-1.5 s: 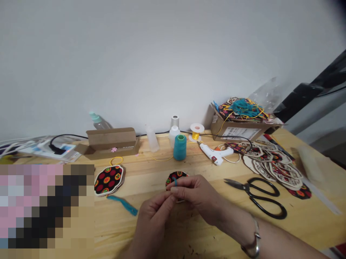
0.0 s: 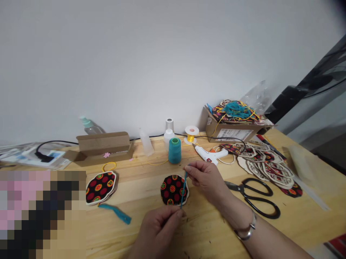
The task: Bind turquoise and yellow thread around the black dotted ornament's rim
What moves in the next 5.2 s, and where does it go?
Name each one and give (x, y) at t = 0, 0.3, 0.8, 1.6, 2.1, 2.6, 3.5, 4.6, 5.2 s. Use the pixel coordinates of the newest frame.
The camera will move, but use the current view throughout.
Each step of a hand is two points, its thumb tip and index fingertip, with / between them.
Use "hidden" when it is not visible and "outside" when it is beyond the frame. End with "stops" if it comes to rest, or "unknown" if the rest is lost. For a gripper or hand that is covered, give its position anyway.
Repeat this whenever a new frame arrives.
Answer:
black scissors: (248, 191) (248, 191) (248, 191) (248, 191) (248, 191) (246, 192) (212, 228) (201, 217) (242, 200)
turquoise thread bundle: (183, 191) (180, 201) (158, 205) (170, 211) (166, 224) (164, 223) (164, 224) (166, 227) (163, 210)
left hand: (182, 211)/(185, 228) (161, 193)/(165, 187) (153, 195)/(155, 189) (170, 195)/(174, 201) (172, 196)/(175, 199) (169, 194)/(172, 195) (168, 196)/(173, 197) (175, 201)/(179, 199) (152, 186)/(170, 190)
right hand: (185, 167)/(185, 172) (185, 167)/(184, 173) (177, 185)/(176, 187) (171, 195)/(169, 196) (171, 188)/(170, 193) (252, 193)/(247, 189) (214, 250)/(222, 242) (194, 233)/(205, 234) (250, 205)/(248, 207)

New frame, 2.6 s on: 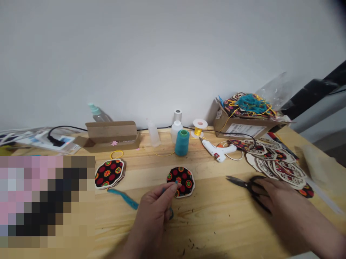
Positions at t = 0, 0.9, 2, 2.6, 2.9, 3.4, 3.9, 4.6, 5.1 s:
black scissors: (254, 188) (220, 220) (209, 208) (249, 196) (255, 188) stops
turquoise thread bundle: (171, 212) (170, 213) (173, 215) (169, 199) (170, 200) (170, 203) (178, 208) (167, 194) (174, 207)
left hand: (176, 184)/(179, 186) (175, 186)/(179, 187) (182, 192)/(186, 190) (159, 175)/(177, 181) (157, 176)/(177, 179) (158, 181)/(175, 177) (181, 191)/(185, 184) (178, 188)/(181, 193) (175, 184)/(177, 189)
right hand: (259, 189)/(253, 185) (219, 239)/(228, 234) (200, 222)/(210, 224) (256, 201)/(254, 202) (258, 190)/(256, 189) (174, 209)/(172, 196) (183, 192)/(183, 197) (189, 165)/(189, 170) (186, 173)/(185, 172)

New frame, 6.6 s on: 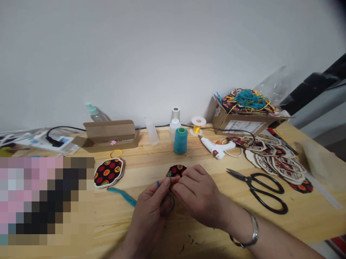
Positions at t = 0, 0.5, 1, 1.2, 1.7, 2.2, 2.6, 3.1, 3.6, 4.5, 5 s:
turquoise thread bundle: (172, 200) (172, 200) (172, 198) (172, 198) (173, 197) (175, 194) (175, 199) (182, 183) (183, 176) (181, 213) (177, 226)
left hand: (171, 178)/(177, 179) (169, 179)/(176, 180) (169, 179)/(173, 182) (169, 179)/(173, 181) (172, 181)/(177, 182) (177, 187)/(181, 184) (177, 189)/(182, 185) (179, 188)/(185, 192) (164, 188)/(153, 176) (179, 185)/(184, 190) (177, 183)/(182, 188)
right hand: (177, 190)/(180, 195) (176, 192)/(181, 198) (177, 193)/(180, 199) (177, 193)/(179, 198) (177, 181)/(177, 177) (176, 187)/(174, 181) (176, 185)/(178, 185) (188, 171)/(191, 174) (207, 154)/(210, 160) (194, 255)/outside outside

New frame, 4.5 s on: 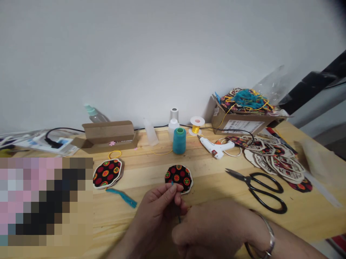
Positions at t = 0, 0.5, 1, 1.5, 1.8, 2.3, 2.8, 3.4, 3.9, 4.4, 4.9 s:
black scissors: (254, 183) (254, 183) (254, 183) (254, 183) (254, 183) (254, 183) (254, 183) (254, 183) (252, 183) (245, 191) (223, 213)
turquoise thread bundle: (179, 214) (175, 226) (173, 232) (171, 232) (168, 231) (166, 227) (164, 230) (166, 229) (167, 230) (169, 230) (169, 228)
right hand: (193, 255)/outside outside (174, 185)/(173, 190) (175, 180)/(176, 185) (176, 172)/(178, 176) (184, 133)/(186, 139) (173, 105)/(170, 111) (163, 152)/(166, 157) (255, 185)/(252, 180) (250, 203)/(242, 193) (216, 226)/(213, 223)

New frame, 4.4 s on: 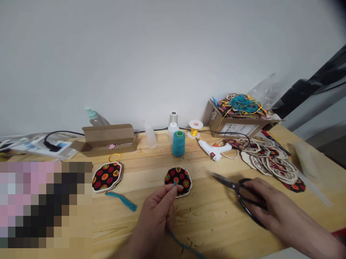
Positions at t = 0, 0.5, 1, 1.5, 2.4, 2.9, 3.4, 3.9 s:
black scissors: (243, 192) (222, 213) (209, 205) (208, 205) (212, 208) (242, 194) (243, 181) (245, 186)
left hand: (177, 187)/(181, 189) (178, 188)/(182, 188) (178, 190)/(184, 191) (178, 190)/(184, 190) (173, 185)/(177, 188) (165, 181)/(172, 182) (151, 180)/(177, 180) (157, 184)/(178, 175)
right hand: (248, 204)/(240, 194) (215, 226)/(213, 224) (200, 218)/(215, 218) (200, 220)/(216, 218) (204, 221)/(213, 223) (247, 200)/(248, 202) (238, 186)/(233, 181) (172, 199)/(171, 200)

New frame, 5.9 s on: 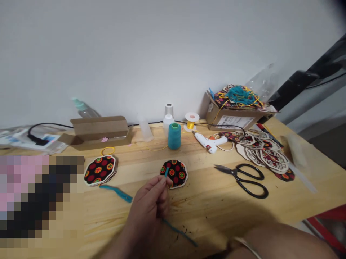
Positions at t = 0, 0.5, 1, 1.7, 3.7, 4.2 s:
turquoise thread bundle: (166, 222) (165, 222) (166, 174) (164, 218) hidden (164, 214)

